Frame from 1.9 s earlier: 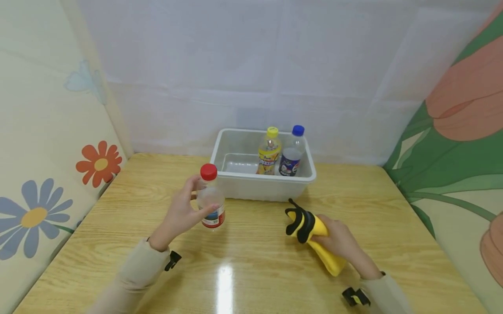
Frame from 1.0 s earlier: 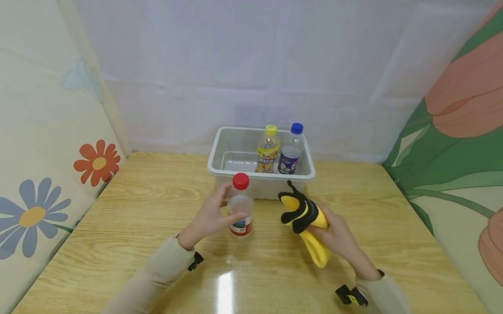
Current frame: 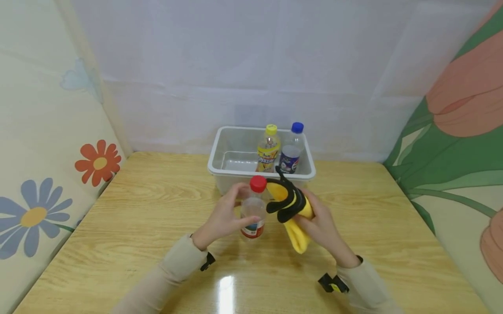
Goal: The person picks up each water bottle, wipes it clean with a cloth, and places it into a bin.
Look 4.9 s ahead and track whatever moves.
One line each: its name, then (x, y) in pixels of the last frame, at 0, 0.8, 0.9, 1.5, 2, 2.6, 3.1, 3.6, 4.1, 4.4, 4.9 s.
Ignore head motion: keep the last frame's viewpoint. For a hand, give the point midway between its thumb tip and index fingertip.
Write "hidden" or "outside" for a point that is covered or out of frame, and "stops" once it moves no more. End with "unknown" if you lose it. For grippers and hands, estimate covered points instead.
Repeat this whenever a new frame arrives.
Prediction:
yellow cloth with black trim: (291, 209) (281, 213) (281, 214) (280, 218) (278, 222) (277, 232) (282, 228) (286, 216) (287, 208) (285, 209) (283, 210)
right hand: (298, 203) (282, 202) (281, 202) (279, 204) (280, 208) (276, 218) (281, 216) (292, 208) (292, 199) (287, 198) (284, 198)

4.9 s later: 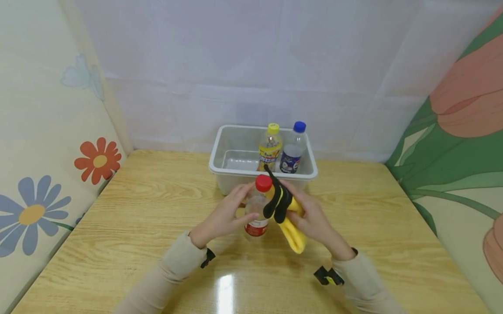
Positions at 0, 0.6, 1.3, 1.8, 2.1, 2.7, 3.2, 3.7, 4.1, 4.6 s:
yellow cloth with black trim: (284, 210) (281, 213) (280, 216) (280, 222) (280, 227) (280, 234) (285, 239) (286, 242) (288, 240) (291, 222)
right hand: (286, 198) (283, 199) (283, 202) (283, 205) (282, 209) (280, 215) (283, 221) (285, 224) (287, 223) (298, 212)

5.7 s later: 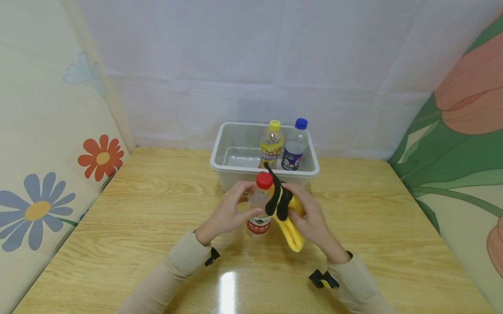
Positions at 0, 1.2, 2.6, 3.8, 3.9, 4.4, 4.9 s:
yellow cloth with black trim: (284, 209) (284, 219) (284, 230) (289, 222) (290, 222) (290, 211) (286, 212)
right hand: (290, 199) (287, 205) (286, 214) (293, 210) (294, 210) (297, 200) (291, 198)

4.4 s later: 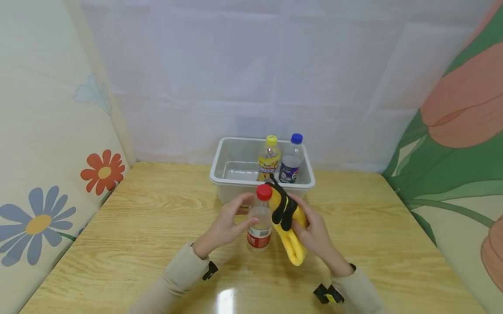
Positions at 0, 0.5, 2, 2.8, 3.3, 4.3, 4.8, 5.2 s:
yellow cloth with black trim: (287, 221) (284, 221) (281, 240) (286, 241) (303, 242) (307, 251) stops
right hand: (294, 210) (288, 208) (283, 221) (286, 224) (304, 229) (302, 252) (303, 234) (316, 199)

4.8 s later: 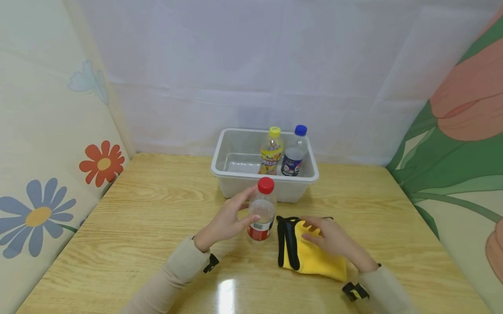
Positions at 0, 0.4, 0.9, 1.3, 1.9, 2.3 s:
clear water bottle with red cap: (262, 211) (262, 211) (262, 207) (260, 190) (255, 151) (248, 126)
left hand: (263, 203) (263, 203) (262, 199) (259, 181) (253, 137) (246, 111)
right hand: (306, 228) (319, 193) (318, 181) stops

